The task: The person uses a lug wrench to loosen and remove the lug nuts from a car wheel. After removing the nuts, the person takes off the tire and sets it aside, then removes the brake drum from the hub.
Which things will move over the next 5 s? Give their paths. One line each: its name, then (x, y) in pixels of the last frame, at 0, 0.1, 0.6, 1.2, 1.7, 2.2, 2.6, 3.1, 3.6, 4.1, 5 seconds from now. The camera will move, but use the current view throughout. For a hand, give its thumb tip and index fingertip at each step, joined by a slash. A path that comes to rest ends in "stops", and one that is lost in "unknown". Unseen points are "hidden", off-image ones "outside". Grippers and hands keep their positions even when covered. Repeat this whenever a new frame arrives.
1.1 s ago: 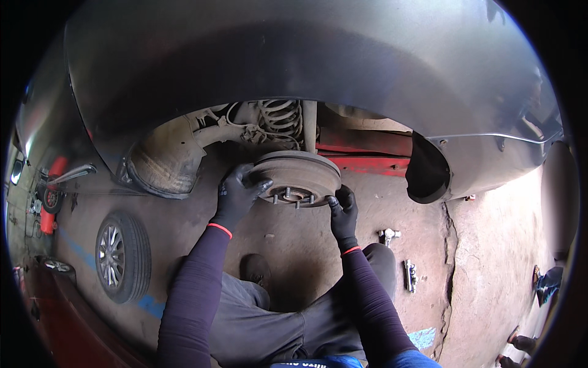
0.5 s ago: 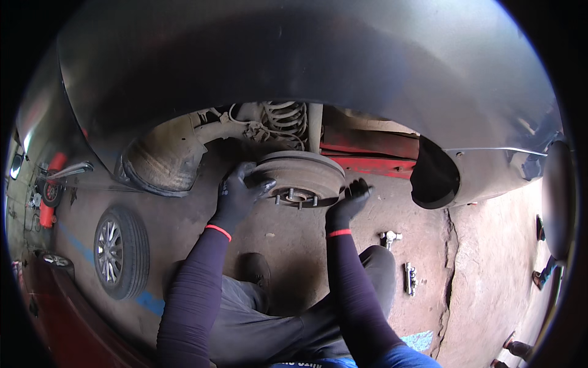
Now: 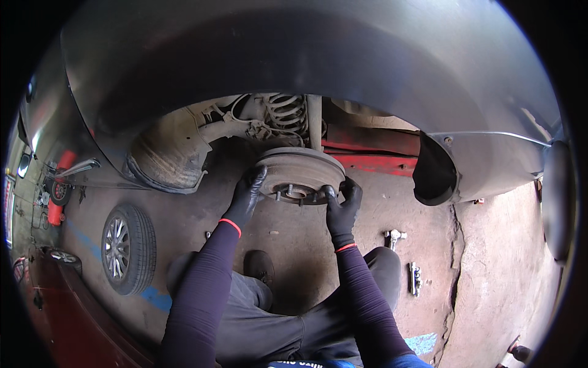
round metal brake drum: (299, 177) (300, 176) (299, 176) (300, 176) (299, 176) (302, 177) (299, 177) (299, 177) (316, 214) (315, 228) (235, 224)
left hand: (264, 170)/(261, 171) (266, 169)/(263, 169) (271, 167)/(267, 168) (278, 169)/(262, 169) (276, 172)/(259, 171) (283, 167)/(265, 160) (252, 167)/(252, 175) (262, 164)/(263, 169) (310, 214)/(274, 203) (280, 221)/(273, 223) (220, 250)/(219, 259)
right hand: (328, 189)/(344, 180) (327, 189)/(343, 182) (333, 193)/(342, 186) (337, 194)/(340, 187) (337, 193)/(342, 186) (323, 208)/(319, 204) (347, 180)/(340, 183) (340, 181)/(324, 194) (361, 215)/(328, 209) (357, 222)/(336, 216) (277, 236)/(290, 228)

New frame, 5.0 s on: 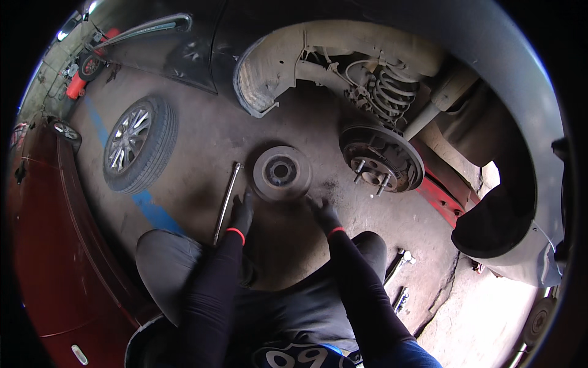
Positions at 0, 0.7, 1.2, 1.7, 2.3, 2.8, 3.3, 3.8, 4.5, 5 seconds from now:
round metal brake drum: (281, 173) (281, 173) (281, 173) (281, 173) (281, 173) (281, 173) (270, 167) (288, 185) (402, 246) (400, 247)
left hand: (250, 188)/(240, 195) (238, 111)/(246, 104) (207, 111)/(213, 102) (211, 93)/(247, 101) (265, 138)/(264, 147) (242, 147)/(243, 153) (276, 174)/(275, 166) (303, 202)/(296, 183) (393, 257)/(400, 240) (298, 192)/(305, 170)
right hand: (310, 201)/(322, 200) (408, 247)/(408, 247) (381, 286)/(381, 287) (390, 286)/(390, 289) (321, 221)/(317, 222) (303, 236)/(304, 230) (428, 253)/(425, 246) (435, 291)/(434, 280) (365, 322)/(369, 321) (373, 326)/(383, 331)

